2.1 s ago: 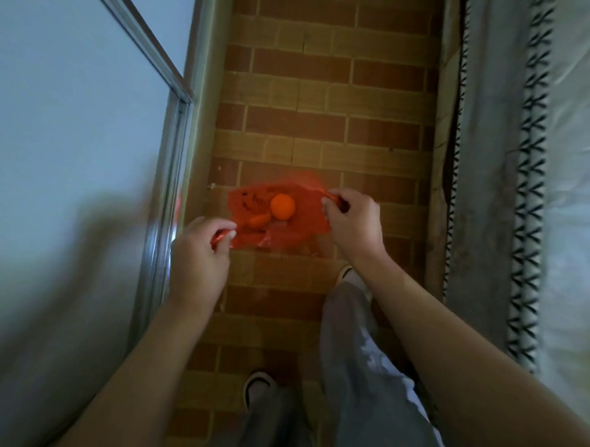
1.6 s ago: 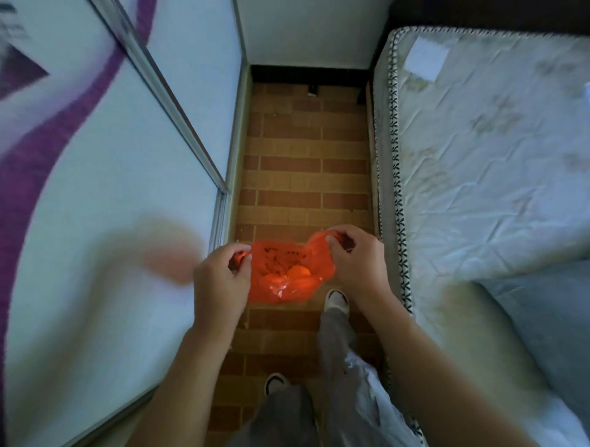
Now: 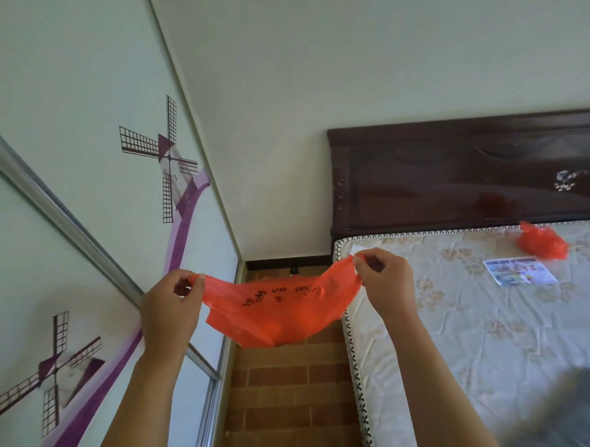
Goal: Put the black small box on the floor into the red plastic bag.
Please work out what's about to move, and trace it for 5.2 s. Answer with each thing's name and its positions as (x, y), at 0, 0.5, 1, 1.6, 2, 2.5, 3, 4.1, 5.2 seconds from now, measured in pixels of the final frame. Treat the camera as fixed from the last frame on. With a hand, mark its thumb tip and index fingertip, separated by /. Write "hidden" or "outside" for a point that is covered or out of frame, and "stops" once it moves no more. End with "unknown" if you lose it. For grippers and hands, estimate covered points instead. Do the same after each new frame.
red plastic bag: (279, 312) (267, 263) (253, 201) (259, 192) (274, 191) (274, 224) (285, 262) (292, 286) (291, 288)
left hand: (200, 278)/(198, 278) (205, 223)/(205, 224) (215, 185)/(214, 186) (227, 171)/(226, 171) (250, 190)/(250, 189) (258, 224)/(257, 224) (272, 257)/(272, 257) (284, 286)/(287, 287) (281, 292)/(280, 281)
right hand: (359, 260)/(354, 259) (339, 216)/(335, 215) (307, 180)/(303, 179) (295, 160)/(292, 158) (299, 183)/(297, 182) (292, 223)/(290, 222) (301, 256)/(298, 256) (299, 284)/(301, 276) (292, 302)/(293, 299)

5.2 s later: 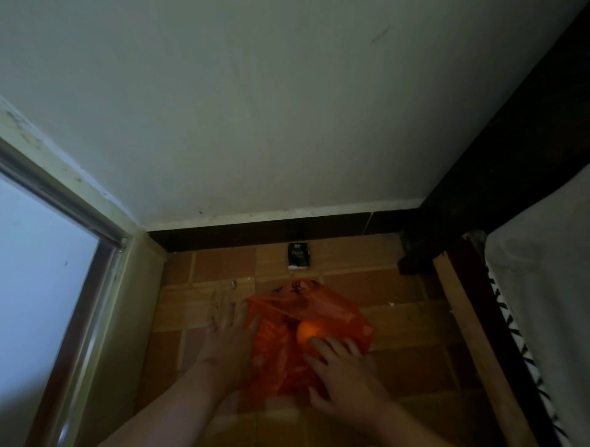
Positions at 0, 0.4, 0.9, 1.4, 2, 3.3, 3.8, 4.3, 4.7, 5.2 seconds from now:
red plastic bag: (300, 336) (292, 337) (294, 347) (297, 346) (294, 343) (292, 351) (278, 355) (285, 352) (283, 353) (282, 347)
small black box: (299, 256) (299, 256) (299, 256) (299, 256) (295, 256) (292, 281) (299, 284) (278, 340) stops
left hand: (266, 353)/(258, 306) (273, 335)/(268, 309) (269, 383)/(274, 337) (276, 346)/(280, 316) (260, 324)/(260, 293) (254, 340)/(255, 305) (245, 341)/(248, 307) (250, 347)/(251, 309) (237, 367)/(227, 318) (232, 325)/(224, 330)
right hand: (310, 404)/(310, 376) (298, 348)/(289, 321) (327, 362)/(322, 297) (309, 324)/(316, 265) (295, 277)/(293, 249) (301, 290)/(289, 267) (301, 301)/(299, 268) (296, 341)/(291, 311) (310, 336)/(311, 300) (317, 330)/(309, 312)

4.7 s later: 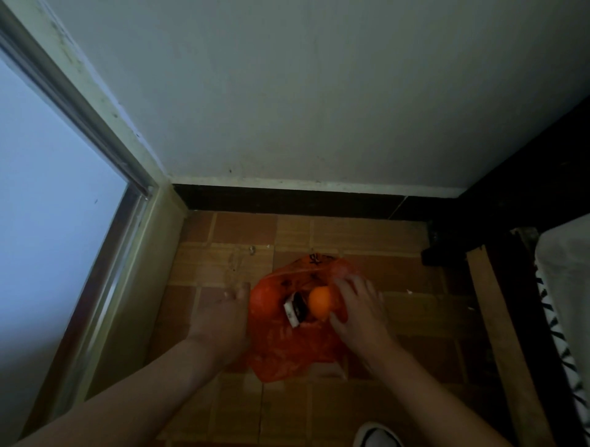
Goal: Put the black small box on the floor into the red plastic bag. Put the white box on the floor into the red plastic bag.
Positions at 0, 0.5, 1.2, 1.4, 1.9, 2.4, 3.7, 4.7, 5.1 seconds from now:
red plastic bag: (300, 323) (301, 317) (313, 304) (314, 303) (322, 304) hidden hidden hidden hidden
small black box: (296, 310) (296, 310) (304, 301) (303, 300) (314, 311) hidden hidden hidden hidden
left hand: (254, 328)/(247, 281) (255, 287)/(246, 291) (297, 260)/(301, 250) (285, 259)/(297, 254) (252, 296)/(257, 288) unknown
right hand: (328, 310)/(334, 275) (336, 306)/(329, 287) (347, 289)/(341, 257) (355, 272)/(346, 260) (408, 307)/(391, 278) unknown

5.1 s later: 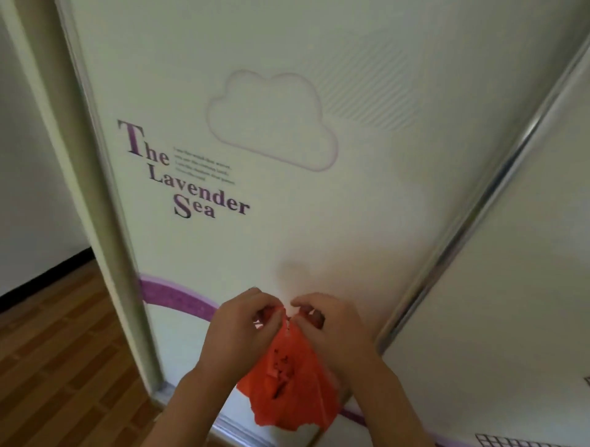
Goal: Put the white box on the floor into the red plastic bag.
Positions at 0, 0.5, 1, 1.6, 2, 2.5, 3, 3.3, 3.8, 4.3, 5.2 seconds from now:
red plastic bag: (289, 380) (114, 350) outside outside outside outside outside outside outside outside hidden
left hand: (279, 313)/(284, 316) (114, 295)/(115, 294) outside outside outside outside outside outside outside outside unknown
right hand: (297, 317)/(290, 304) (135, 297)/(124, 292) (5, 275)/outside outside outside outside outside outside outside outside unknown

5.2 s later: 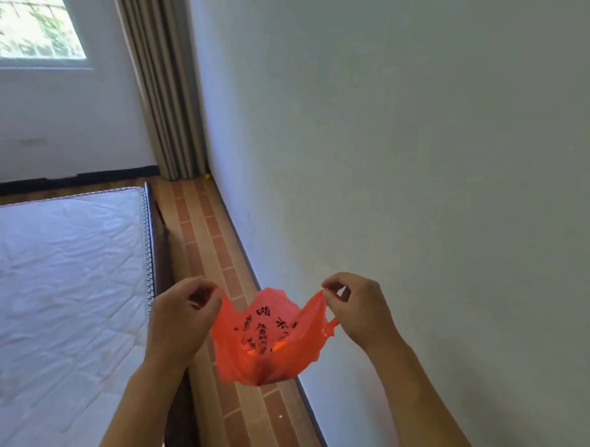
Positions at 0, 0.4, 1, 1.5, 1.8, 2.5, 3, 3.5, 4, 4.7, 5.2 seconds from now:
red plastic bag: (269, 339) (240, 312) (227, 294) (230, 292) (229, 309) (242, 334) (240, 346) (243, 360) (244, 367) (243, 359) (243, 358)
small black box: hidden (240, 325) (227, 309) (227, 304) (226, 318) (241, 341) hidden hidden hidden (243, 360) (243, 360)
left hand: (218, 296)/(222, 291) (188, 304)/(194, 299) (185, 293)/(190, 287) (204, 304)/(207, 298) (209, 325)/(212, 319) (228, 338)/(228, 336) (227, 341)/(232, 335) (236, 349)/(235, 348) (237, 361)/(245, 349) (231, 361)/(227, 344) (246, 362)/(245, 346)
right hand: (328, 291)/(323, 287) (281, 276)/(275, 274) (263, 271)/(259, 271) (256, 280)/(252, 279) (251, 303)/(247, 302) (256, 325)/(253, 325) (248, 330)/(246, 330) (240, 362)/(237, 357) (251, 357)/(242, 348) (245, 373)/(241, 353) (249, 363)/(251, 338)

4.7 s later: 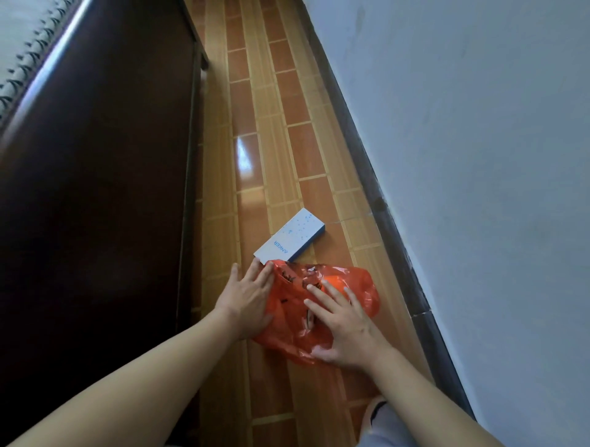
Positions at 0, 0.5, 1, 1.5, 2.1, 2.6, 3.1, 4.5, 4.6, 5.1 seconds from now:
red plastic bag: (309, 312) (310, 309) (305, 303) (309, 308) (307, 306) (308, 308) (288, 308) (284, 329) (281, 329) (289, 310)
white Anker box: (289, 238) (289, 238) (289, 238) (289, 238) (286, 246) (303, 230) (314, 313) (287, 316) (282, 316) (283, 303)
left hand: (277, 310)/(274, 267) (314, 325)/(317, 281) (286, 330)/(280, 273) (288, 292)/(279, 256) (275, 288)/(266, 256) (270, 292)/(263, 256) (252, 284)/(250, 270) (257, 282)/(268, 275) (257, 284)/(268, 277) (247, 262)/(257, 262)
right hand: (310, 349)/(306, 297) (323, 324)/(334, 264) (325, 312)/(338, 251) (288, 251)/(296, 216) (310, 247)/(296, 224) (332, 261)/(329, 219) (346, 329)/(326, 285) (308, 348)/(312, 346) (317, 322)/(323, 322) (364, 262)/(361, 268)

